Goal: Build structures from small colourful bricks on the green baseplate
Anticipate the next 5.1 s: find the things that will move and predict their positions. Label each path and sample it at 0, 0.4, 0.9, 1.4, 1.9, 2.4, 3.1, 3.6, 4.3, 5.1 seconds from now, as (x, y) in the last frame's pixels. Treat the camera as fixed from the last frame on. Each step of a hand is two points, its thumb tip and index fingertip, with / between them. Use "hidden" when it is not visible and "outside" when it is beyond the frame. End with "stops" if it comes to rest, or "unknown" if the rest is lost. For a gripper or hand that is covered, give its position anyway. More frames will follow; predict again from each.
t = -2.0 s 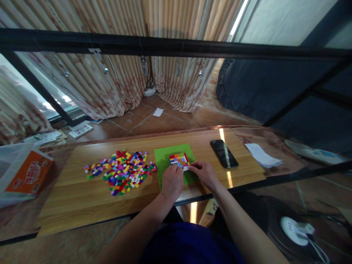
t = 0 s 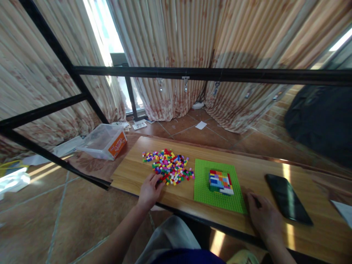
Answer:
small pale blue brick: hidden hidden hidden hidden (182, 158) (209, 183) (216, 183) (214, 183) (214, 182) (217, 184)
left hand: (164, 181)/(163, 178) (169, 170)/(170, 167) (176, 158)/(178, 157) (176, 157)/(178, 157) (182, 162)/(182, 162) (208, 184)/(213, 185) (215, 185)/(217, 189) (214, 187)/(215, 188) (218, 192)/(217, 192) (171, 187)/(174, 186)

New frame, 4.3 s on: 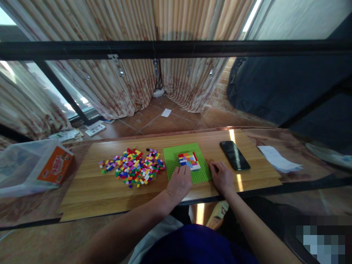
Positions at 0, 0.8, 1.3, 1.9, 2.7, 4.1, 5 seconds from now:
small lilac brick: hidden hidden hidden (142, 172) (188, 170) (189, 166) (190, 165)
left hand: (187, 175)/(187, 175) (141, 191)/(146, 188) (141, 177)/(142, 171) (144, 172)/(144, 171) (188, 172)/(189, 172) (188, 174)/(191, 167) (153, 188)/(156, 188)

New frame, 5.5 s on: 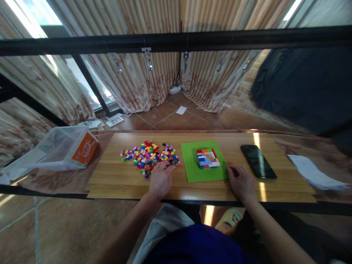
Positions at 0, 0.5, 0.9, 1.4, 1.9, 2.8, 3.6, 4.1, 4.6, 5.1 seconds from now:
small pink brick: hidden hidden hidden hidden (191, 160) (203, 164) (201, 162) hidden hidden hidden
left hand: (170, 171)/(175, 168) (166, 156)/(171, 154) (177, 157)/(177, 158) (175, 156)/(176, 157) (189, 162)/(189, 164) (202, 165)/(201, 167) (197, 171)/(202, 163) (199, 177)/(200, 161) (198, 173)/(201, 164) (192, 163)/(194, 151)
right hand: (229, 168)/(228, 169) (229, 168)/(228, 169) (229, 168)/(228, 169) (229, 167)/(227, 169) (229, 167)/(227, 169) (230, 167)/(227, 168) (229, 167)/(226, 169) (227, 180)/(225, 183) (222, 163)/(219, 155) (214, 174)/(213, 169)

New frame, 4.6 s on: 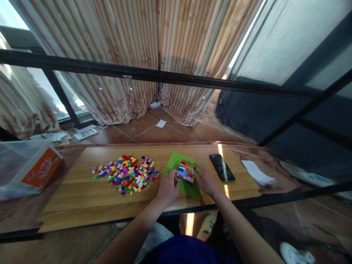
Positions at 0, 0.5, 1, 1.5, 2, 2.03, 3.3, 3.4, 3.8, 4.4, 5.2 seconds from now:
left hand: (176, 184)/(179, 175) (171, 174)/(172, 163) (175, 180)/(175, 173) (174, 181)/(175, 174) (143, 201)/(148, 188) (138, 201)/(143, 188) (113, 174)/(113, 167) (113, 173)/(114, 166) (118, 164)/(121, 163) (120, 163)/(120, 164) (168, 197)/(169, 206)
right hand: (196, 172)/(193, 165) (190, 183)/(189, 179) (186, 174)/(185, 170) (185, 176)/(185, 172) (186, 176)/(187, 173) (186, 176)/(187, 173) (186, 179)/(188, 175) (187, 179)/(188, 175) (187, 179)/(188, 175) (186, 178)/(187, 175) (169, 204)/(162, 196)

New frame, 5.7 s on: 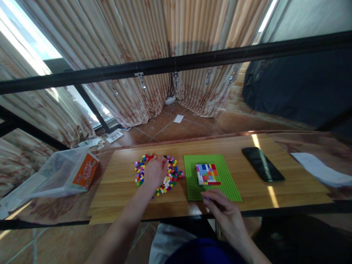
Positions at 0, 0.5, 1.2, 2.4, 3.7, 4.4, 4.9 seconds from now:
small purple brick: (206, 198) (217, 203) (223, 201) (230, 196) hidden hidden hidden
small red brick: hidden hidden (192, 159) (204, 163) (203, 163) (201, 164) (201, 165)
left hand: (168, 164)/(168, 165) (160, 161)/(161, 161) (191, 160)/(193, 163) (203, 164)/(205, 166) (202, 165)/(206, 161) (197, 163)/(197, 157) (197, 164)/(197, 158)
right hand: (205, 202)/(201, 197) (216, 208)/(213, 201) (225, 205)/(219, 199) (232, 198)/(225, 194) (208, 162)/(205, 165) (207, 163)/(204, 167) unknown

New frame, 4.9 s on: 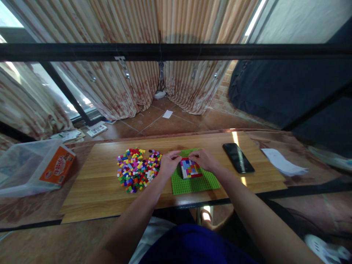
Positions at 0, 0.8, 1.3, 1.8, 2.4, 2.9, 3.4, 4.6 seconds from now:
small purple brick: hidden (206, 155) (205, 159) (198, 160) (188, 163) (184, 162) (184, 163) (183, 160)
left hand: (181, 159)/(182, 152) (177, 154)/(180, 150) (184, 158)/(188, 156) (184, 158)/(187, 155) (156, 172)/(159, 165) (127, 178)/(128, 172) stops

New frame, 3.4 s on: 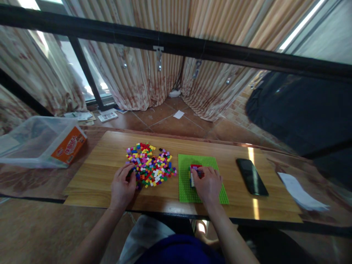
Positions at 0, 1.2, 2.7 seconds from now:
right hand: (194, 169)/(197, 171) (193, 164)/(195, 163) (194, 166)/(192, 166)

